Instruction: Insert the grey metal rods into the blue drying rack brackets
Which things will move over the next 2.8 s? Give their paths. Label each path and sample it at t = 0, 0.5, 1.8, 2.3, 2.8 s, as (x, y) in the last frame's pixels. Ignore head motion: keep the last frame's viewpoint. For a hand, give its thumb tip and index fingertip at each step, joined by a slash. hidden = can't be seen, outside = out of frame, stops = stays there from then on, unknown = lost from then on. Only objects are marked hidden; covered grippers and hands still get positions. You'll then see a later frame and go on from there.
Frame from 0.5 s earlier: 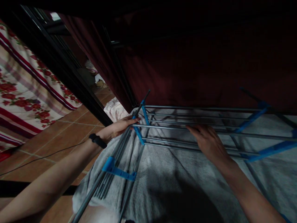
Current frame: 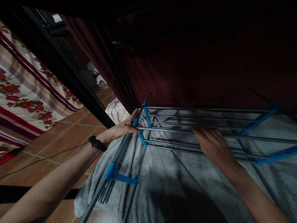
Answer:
right hand: (200, 139)/(190, 130) (144, 131)/(139, 128) (145, 129)/(141, 128) stops

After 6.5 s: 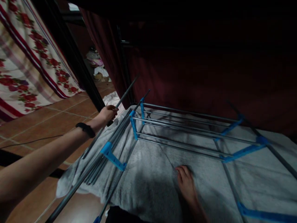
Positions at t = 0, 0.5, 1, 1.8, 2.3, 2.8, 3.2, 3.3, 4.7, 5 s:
grey metal rod: (113, 112) (158, 99) (189, 136) (165, 163) (173, 167) (181, 171) (181, 170) (180, 170) (176, 165) (175, 164)
left hand: (120, 110)/(119, 111) (164, 101)/(165, 100) (196, 141)/(196, 139) (170, 166)/(174, 165) (161, 166)/(166, 164) (151, 167)/(154, 165) (144, 164)/(146, 164) (144, 164)/(146, 163) (143, 160)/(139, 157) (140, 156)/(135, 152)
right hand: (180, 174)/(174, 171) (181, 174)/(174, 169) (181, 174)/(175, 169) (199, 175)/(197, 172) (206, 172)/(205, 174) (213, 176)/(213, 178) unknown

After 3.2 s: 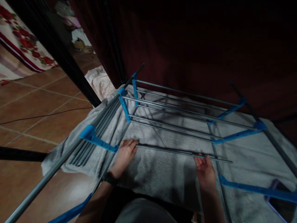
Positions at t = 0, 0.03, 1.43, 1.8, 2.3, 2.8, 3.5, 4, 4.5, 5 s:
grey metal rod: (174, 151) (172, 151) (169, 147) (168, 146) (167, 149) (167, 150) (160, 146) (163, 144) (163, 142) (171, 143)
left hand: (137, 147)/(139, 146) (137, 147)/(139, 145) (136, 143)/(132, 139) (132, 139)/(127, 135) (146, 141)/(144, 141) (146, 140)/(143, 143) (154, 144)/(152, 143) (157, 141)/(154, 141) (159, 141)/(158, 140) (161, 142)/(163, 140)

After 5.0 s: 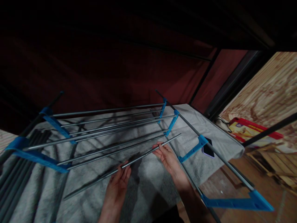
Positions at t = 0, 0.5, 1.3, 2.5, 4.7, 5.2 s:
grey metal rod: (130, 163) (134, 156) (163, 134) (125, 168) (137, 166) (133, 166)
left hand: (122, 169)/(122, 166) (121, 165)/(121, 163) (129, 167)/(128, 165) (104, 173)/(104, 173) (71, 190)/(66, 192) (65, 188)/(59, 191)
right hand: (160, 145)/(159, 145) (147, 147)/(147, 145) (166, 129)/(165, 124) (128, 170)/(120, 168) (176, 150)/(178, 147) (173, 149)/(174, 151)

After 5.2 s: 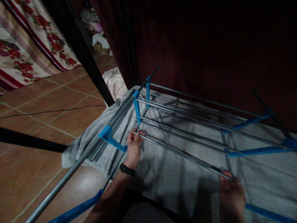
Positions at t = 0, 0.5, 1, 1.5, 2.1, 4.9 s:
grey metal rod: (179, 153) (174, 153) (164, 148) (163, 146) (163, 147) (168, 129)
left hand: (140, 132)/(136, 131) (144, 131)/(142, 131) (164, 145)/(159, 140) (163, 143)/(158, 144) (162, 144)/(155, 147) (178, 137)/(179, 134)

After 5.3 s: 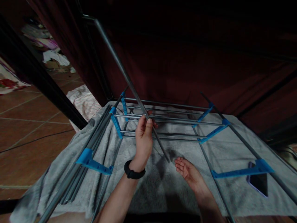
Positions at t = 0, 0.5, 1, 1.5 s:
grey metal rod: (145, 113) (173, 116) (174, 137) (166, 151)
left hand: (152, 119)/(151, 114) (176, 122)/(177, 118) (180, 140)/(185, 134) (173, 154)/(178, 151)
right hand: (180, 161)/(179, 160) (184, 157)/(183, 156) (191, 151)/(190, 151) (190, 152)/(190, 150)

